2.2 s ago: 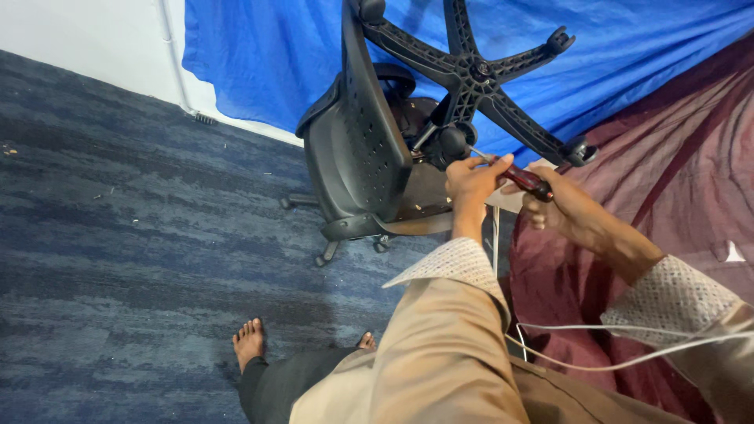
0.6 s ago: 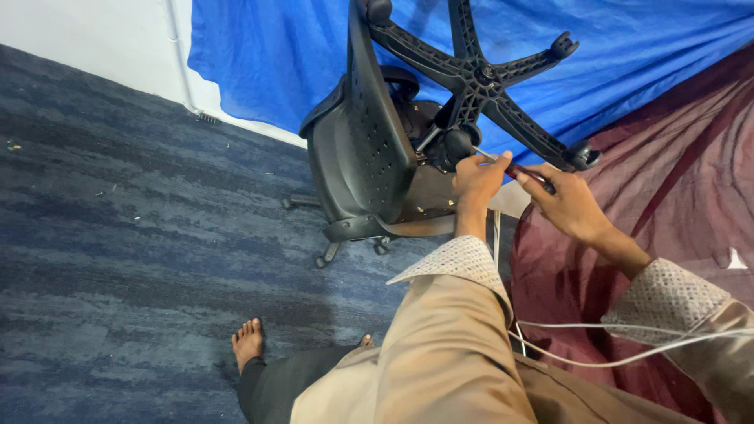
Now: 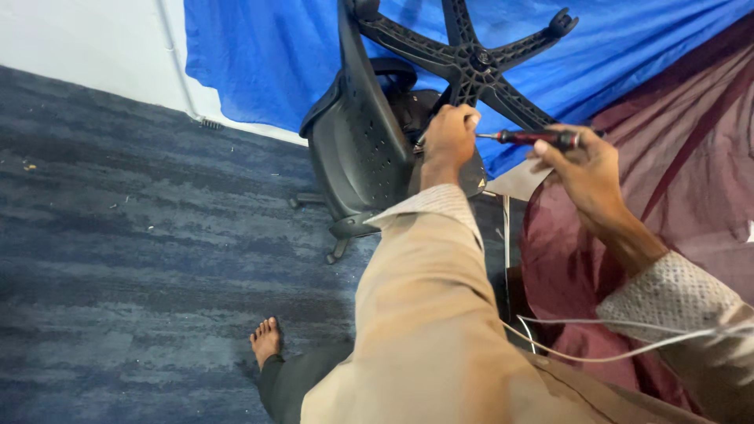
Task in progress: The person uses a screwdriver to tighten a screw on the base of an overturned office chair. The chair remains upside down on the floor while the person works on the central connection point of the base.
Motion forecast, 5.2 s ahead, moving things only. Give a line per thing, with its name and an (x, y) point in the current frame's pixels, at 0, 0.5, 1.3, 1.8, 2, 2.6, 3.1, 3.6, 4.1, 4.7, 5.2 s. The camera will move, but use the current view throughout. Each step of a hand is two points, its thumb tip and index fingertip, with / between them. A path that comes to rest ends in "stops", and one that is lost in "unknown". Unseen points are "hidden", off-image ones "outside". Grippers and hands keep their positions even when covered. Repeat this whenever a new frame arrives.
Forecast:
red and black screwdriver: (528, 138) (509, 99) (511, 98) (505, 83) (496, 90) (493, 93) (493, 81) (490, 89) (495, 90) (483, 91) (496, 94)
left hand: (475, 117)/(477, 117) (459, 121)/(459, 122) (470, 133)/(465, 127) (517, 99)/(497, 93) (506, 91)/(494, 101) (501, 95)/(492, 103) (498, 100)/(483, 100) (506, 113)/(473, 105) (506, 106)/(497, 106) (491, 99)/(479, 95) (506, 116)/(483, 112)
right hand: (541, 151)/(548, 135) (517, 93)/(522, 74) (532, 90)/(536, 59) (511, 77)/(528, 63) (518, 77)/(512, 53) (506, 66)/(498, 63) (490, 79)/(508, 71) (497, 79)/(495, 64) (506, 76)/(492, 58) (500, 81)/(485, 70) (501, 80)/(500, 70)

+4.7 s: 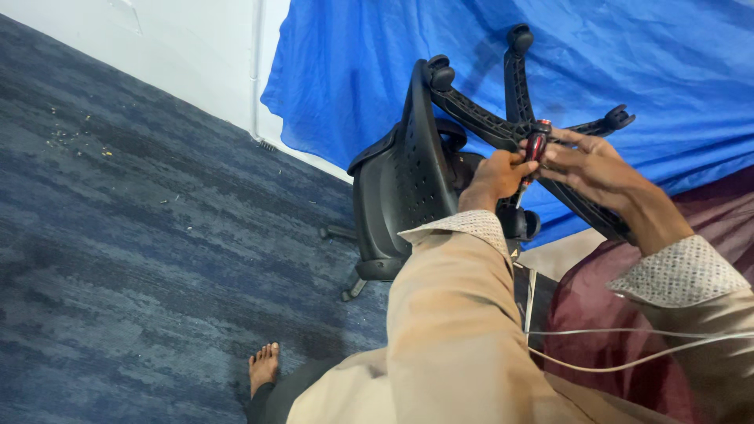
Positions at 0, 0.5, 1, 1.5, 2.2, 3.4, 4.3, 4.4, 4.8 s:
red and black screwdriver: (531, 155) (544, 161) (545, 169) (534, 167) (530, 148) (538, 159) (559, 163) (554, 160) (552, 159)
left hand: (538, 164)/(526, 159) (551, 181)/(529, 175) (563, 187)/(533, 176) (548, 185)/(531, 184) (543, 160)/(528, 156) (549, 173)/(544, 178) (573, 186)/(542, 179) (567, 176)/(539, 175) (560, 174)/(552, 187)
right hand: (550, 150)/(537, 138) (551, 149)/(550, 141) (549, 156)/(542, 137) (547, 146)/(532, 133) (546, 135)/(530, 123) (553, 145)/(532, 133) (556, 149)/(552, 143) (549, 149)/(552, 143) (560, 151)/(547, 145)

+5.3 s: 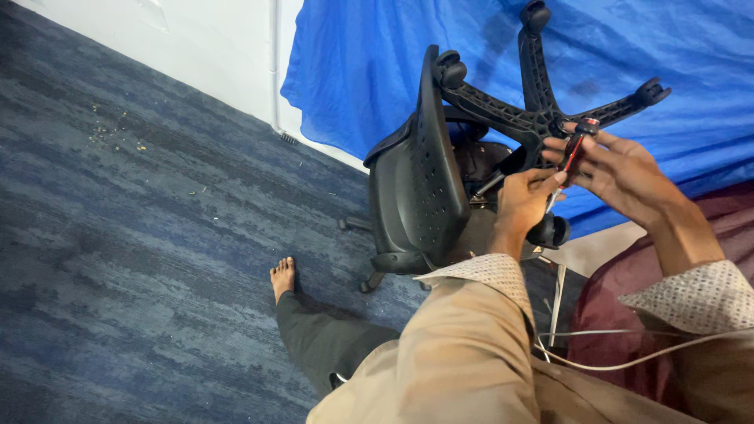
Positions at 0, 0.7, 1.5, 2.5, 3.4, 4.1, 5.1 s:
left hand: (566, 172)/(562, 170) (571, 175)/(568, 183) (584, 186)/(553, 185) (582, 179)/(569, 190) (580, 183)/(559, 181) (571, 175)/(554, 171) (581, 182)/(561, 177)
right hand: (588, 142)/(570, 135) (583, 142)/(570, 133) (567, 151)/(577, 140) (586, 150)/(576, 138) (586, 145)/(575, 138) (586, 147)/(572, 128) (571, 144)/(594, 133)

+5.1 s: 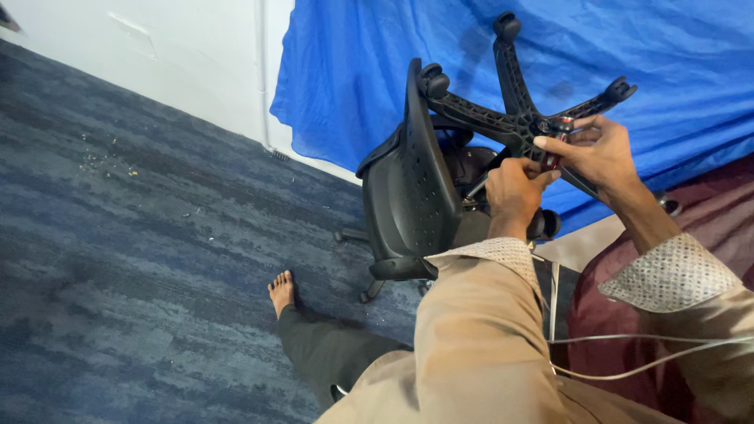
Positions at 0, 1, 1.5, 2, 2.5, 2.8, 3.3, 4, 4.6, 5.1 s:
red and black screwdriver: (554, 153) (556, 159) (546, 156) (545, 157) (546, 157) (547, 154) (557, 160) (669, 192) (623, 251) (583, 280)
left hand: (560, 176)/(541, 173) (563, 180)/(538, 174) (548, 170)/(538, 172) (552, 175)/(545, 180) (548, 173)/(537, 173) (555, 176)/(530, 175) (566, 214)/(533, 195) (514, 215)/(518, 200) (438, 153)/(443, 127) (525, 196)/(501, 175)
right hand: (547, 140)/(568, 128) (555, 148)/(550, 144) (559, 153)/(549, 146) (562, 148)/(549, 138) (563, 148)/(548, 136) (543, 148)/(549, 138) (563, 133)/(565, 126) (671, 134)/(676, 136) (568, 214)/(570, 215) (538, 228)/(537, 229)

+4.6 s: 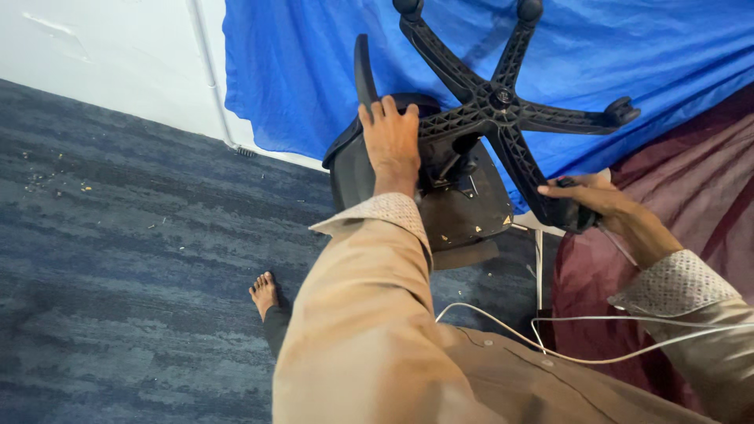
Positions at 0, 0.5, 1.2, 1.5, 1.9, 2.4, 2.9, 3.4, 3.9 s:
red and black screwdriver: (601, 224) (563, 257) (544, 248) (526, 251) (534, 229) (511, 139) (496, 137) stops
black office chair with five-legged wheeled base: (497, 106) (503, 115) (505, 113) (503, 120) (493, 132) (484, 131) stops
left hand: (406, 139)/(410, 111) (499, 178)/(473, 158) (518, 195)/(521, 202) (512, 206)/(513, 217) (467, 208)/(467, 212) (461, 177)/(441, 187) (476, 189)/(446, 176) (500, 159)/(486, 143) (498, 159)/(476, 141)
right hand: (545, 191)/(547, 191) (516, 208)/(515, 208) (510, 188)/(504, 199) (504, 199)/(497, 209) (498, 184)/(494, 184) (536, 104)/(534, 92) (510, 109)/(513, 92) (510, 124)/(503, 96) (503, 125)/(501, 106)

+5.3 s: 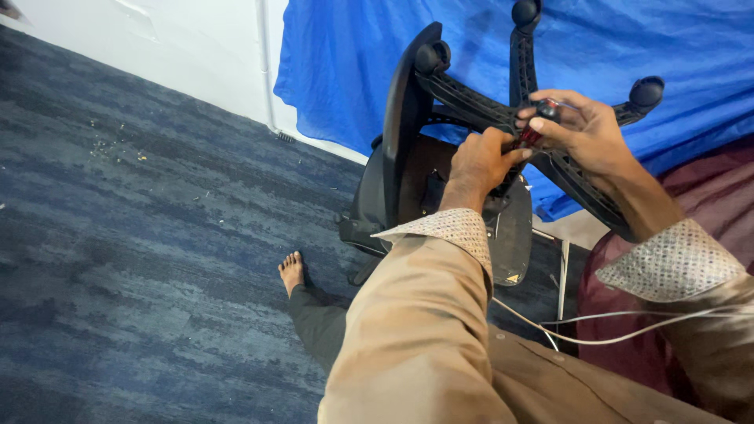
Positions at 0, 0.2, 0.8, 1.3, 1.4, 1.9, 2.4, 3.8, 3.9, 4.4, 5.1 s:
left hand: (534, 152)/(509, 136) (538, 163)/(508, 143) (531, 171)/(507, 152) (533, 173)/(508, 153) (532, 169)/(514, 150) (533, 165)/(507, 141) (539, 168)/(509, 148) (529, 156)/(513, 141) (527, 153)/(509, 139) (528, 157)/(511, 135) (534, 160)/(516, 138)
right hand: (540, 123)/(535, 100) (532, 123)/(542, 105) (524, 132)/(541, 108) (534, 127)/(541, 113) (532, 126)/(540, 113) (526, 127)/(539, 105) (532, 120)/(537, 104) (535, 122)/(533, 105) (543, 125)/(538, 96) (536, 119)/(534, 94) (549, 126)/(543, 101)

